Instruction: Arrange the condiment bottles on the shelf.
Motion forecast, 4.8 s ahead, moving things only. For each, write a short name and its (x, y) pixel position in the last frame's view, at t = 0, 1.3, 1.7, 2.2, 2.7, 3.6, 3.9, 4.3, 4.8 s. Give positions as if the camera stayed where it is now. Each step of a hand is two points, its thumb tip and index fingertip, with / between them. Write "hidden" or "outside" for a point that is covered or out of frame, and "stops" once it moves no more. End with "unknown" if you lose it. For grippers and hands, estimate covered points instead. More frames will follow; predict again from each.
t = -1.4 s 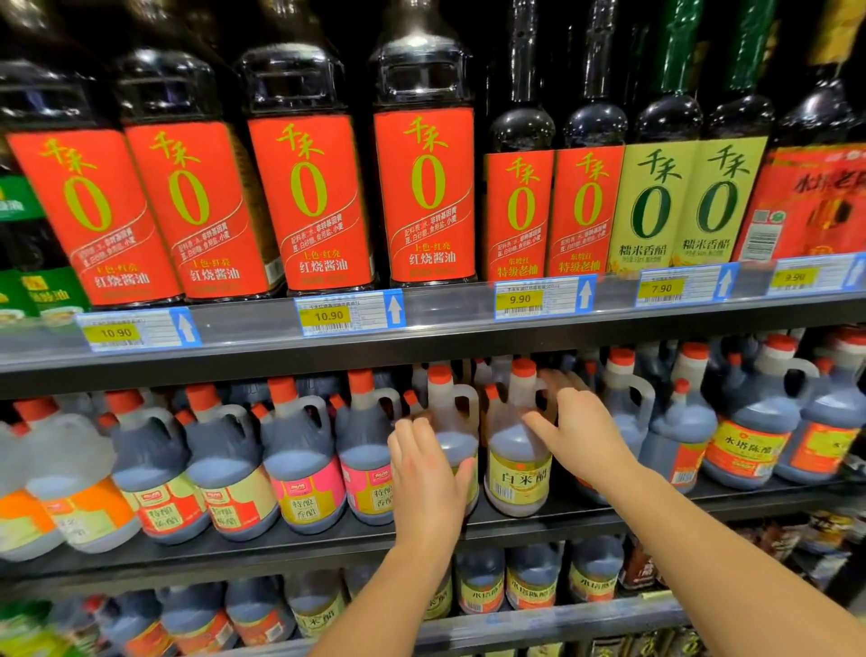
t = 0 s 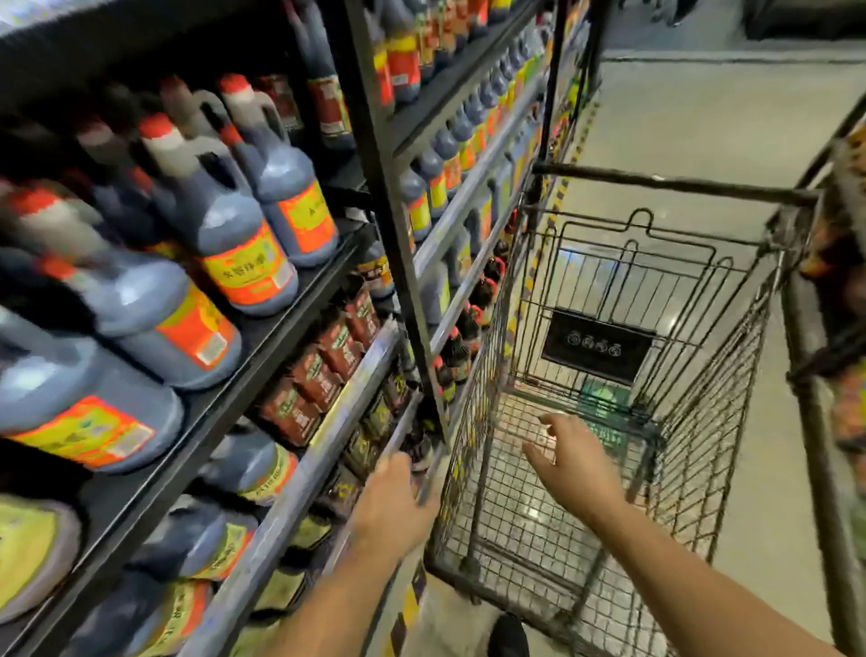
black wire shopping cart: (609, 406) (597, 373) (614, 324) (618, 268) (624, 240) (670, 174) (670, 174) (670, 174) hidden
left hand: (440, 476)/(414, 467) (487, 456)/(471, 445) (514, 398)/(497, 387) (532, 333)/(514, 324) (544, 301)/(528, 289) (586, 229)/(558, 218) (567, 146)/(536, 130) (455, 131)/(417, 107) (196, 271)/(125, 263)
right hand: (521, 439)/(537, 412) (678, 515)/(703, 523) (685, 439)/(708, 445) (686, 365)/(708, 373) (688, 328)/(712, 333) (677, 223)/(692, 217) (596, 137)/(600, 123) (446, 83)/(434, 64) (202, 186)/(172, 149)

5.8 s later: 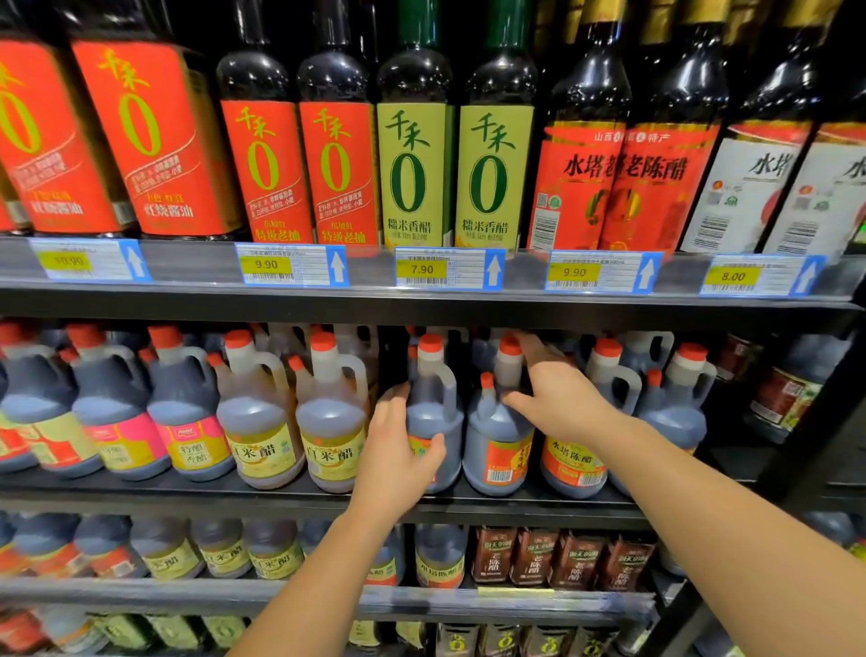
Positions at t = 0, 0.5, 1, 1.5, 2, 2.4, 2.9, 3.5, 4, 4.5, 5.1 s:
dark vinegar jug with orange round-emblem label: (499, 425) (502, 425) (503, 425) (504, 425) (507, 428) (530, 415) stops
dark vinegar jug with yellow-orange label: (582, 436) (582, 436) (582, 436) (582, 436) (582, 436) (581, 431) (585, 427) (592, 427) (588, 429) (607, 416) (607, 416)
dark vinegar jug with orange and lime label: (673, 410) (673, 410) (673, 410) (673, 410) (673, 410) (673, 410) (673, 410) (673, 410) (673, 410) (667, 438) (660, 436)
left hand: (439, 432)/(417, 419) (453, 430)/(412, 398) (457, 430)/(412, 402) (462, 430)/(415, 410) (466, 431)/(413, 409) (536, 433)/(490, 392) (540, 445)/(496, 397) (530, 441)/(493, 395) (532, 439)/(495, 395) (608, 447)/(570, 394) (601, 461)/(579, 400)
right hand: (504, 388)/(520, 365) (501, 385)/(522, 353) (496, 384)/(528, 367) (496, 383)/(525, 362) (496, 385)/(525, 387) (579, 390)/(618, 369) (604, 374)/(616, 381) (608, 374)/(619, 378) (604, 380)/(603, 364) (657, 380)/(683, 369) (672, 402)/(702, 343)

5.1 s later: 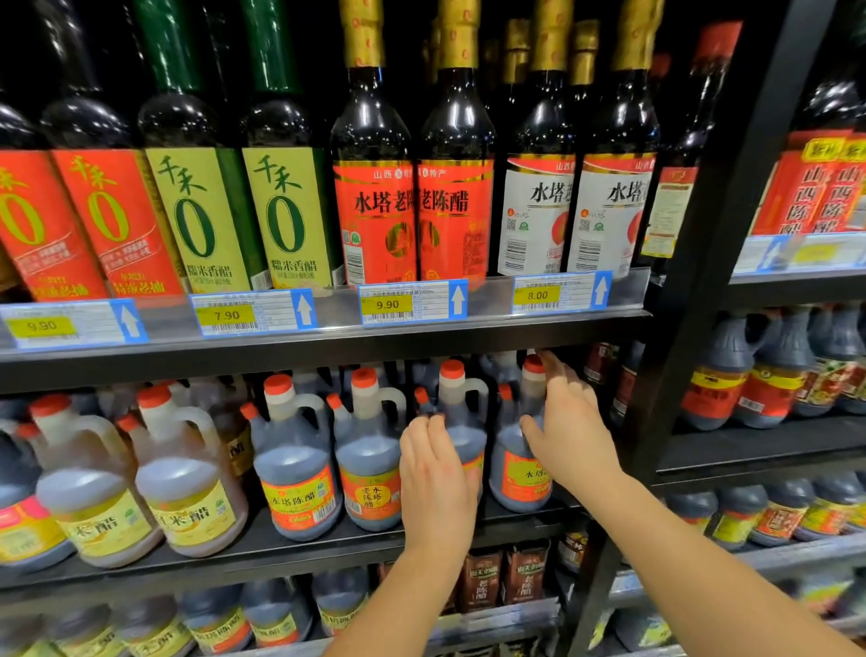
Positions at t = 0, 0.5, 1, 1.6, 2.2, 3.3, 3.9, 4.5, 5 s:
left hand: (472, 479)/(441, 422) (468, 479)/(439, 421) (481, 476)/(444, 423) (711, 568)/(683, 509) outside outside outside outside outside
right hand: (525, 413)/(547, 354) (520, 411)/(546, 376) (518, 418)/(543, 352) (725, 486)/(746, 452) outside outside outside outside outside

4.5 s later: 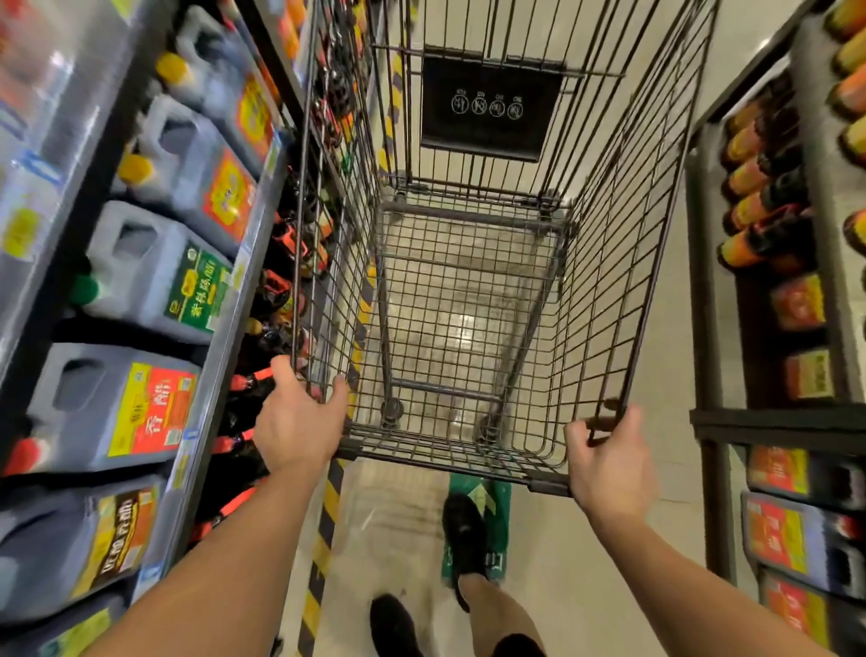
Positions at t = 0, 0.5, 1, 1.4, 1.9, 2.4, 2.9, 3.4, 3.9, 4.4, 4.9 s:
black wire shopping cart: (467, 251) (471, 191) (471, 191) (471, 191) hidden hidden hidden hidden hidden hidden hidden
left hand: (337, 373)/(295, 374) (278, 393)/(203, 350) unknown
right hand: (584, 420)/(603, 421) (583, 397)/(648, 358) unknown

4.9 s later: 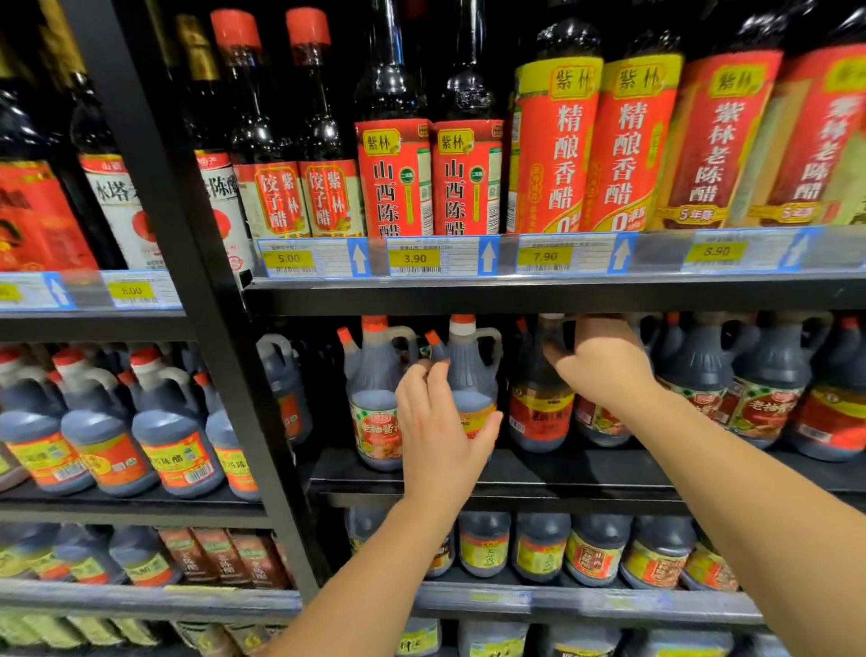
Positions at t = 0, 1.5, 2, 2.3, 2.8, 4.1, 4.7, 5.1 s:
soy sauce jug with green checked label: (605, 406) (605, 406) (605, 406) (605, 406) (618, 387) (631, 403) (636, 406) (666, 389)
left hand: (495, 411)/(443, 364) (490, 411)/(441, 365) (494, 412)/(444, 367) (540, 410)/(494, 362) (584, 411)/(528, 365) (572, 415)/(528, 372) (573, 416)/(530, 371) (622, 411)/(569, 359)
right hand: (546, 338)/(569, 344) (536, 327)/(554, 325) (534, 335)/(554, 321) (592, 331)/(625, 343) (618, 316)/(632, 314) (632, 333)/(654, 334) (639, 341)/(651, 332) (675, 339)/(719, 374)

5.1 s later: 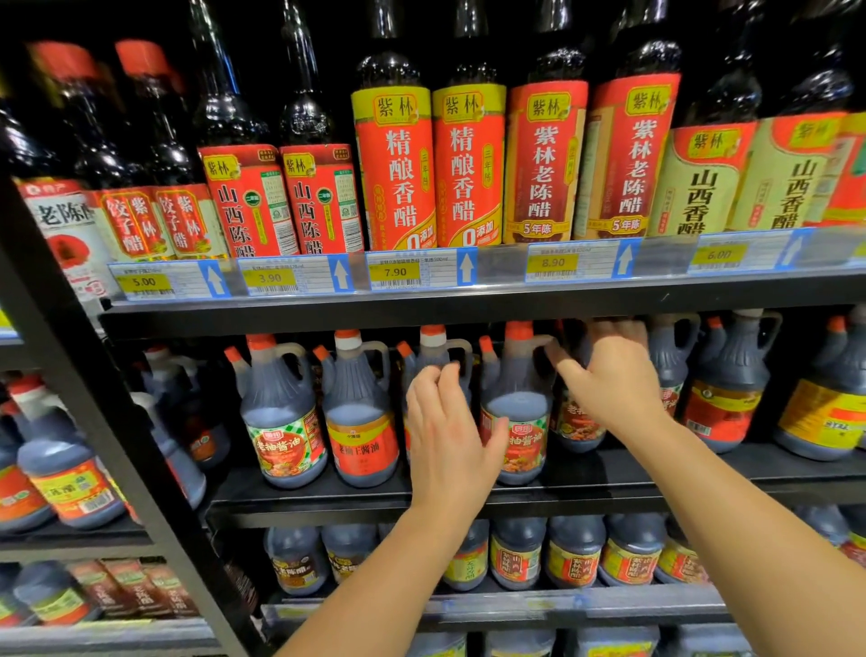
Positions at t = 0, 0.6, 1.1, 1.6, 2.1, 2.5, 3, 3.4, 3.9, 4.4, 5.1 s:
soy sauce jug with green checked label: (578, 406) (589, 395) (591, 394) (594, 405) (598, 409) (597, 408) (605, 385) stops
soy sauce jug with green checked label: (660, 373) (660, 373) (660, 373) (660, 373) (660, 373) (660, 373) (656, 393) (654, 392) (665, 400) (672, 405) (679, 407)
left hand: (501, 417)/(449, 368) (549, 417)/(501, 376) (545, 418)/(499, 378) (543, 418)/(496, 377) (544, 419)/(494, 375) (569, 420)/(520, 368) (630, 423)/(584, 370) (625, 420)/(581, 369) (625, 425)/(579, 375) (622, 425)/(578, 378) (635, 421)/(582, 373)
right hand: (552, 345)/(589, 376) (569, 331)/(615, 302) (584, 326)/(603, 329) (597, 338)/(610, 327) (608, 345)/(627, 351) (606, 340)/(644, 368) (653, 326)/(676, 326) (645, 323)/(670, 324) (653, 331)/(673, 324) (670, 337)/(692, 330) (677, 344)/(717, 356)

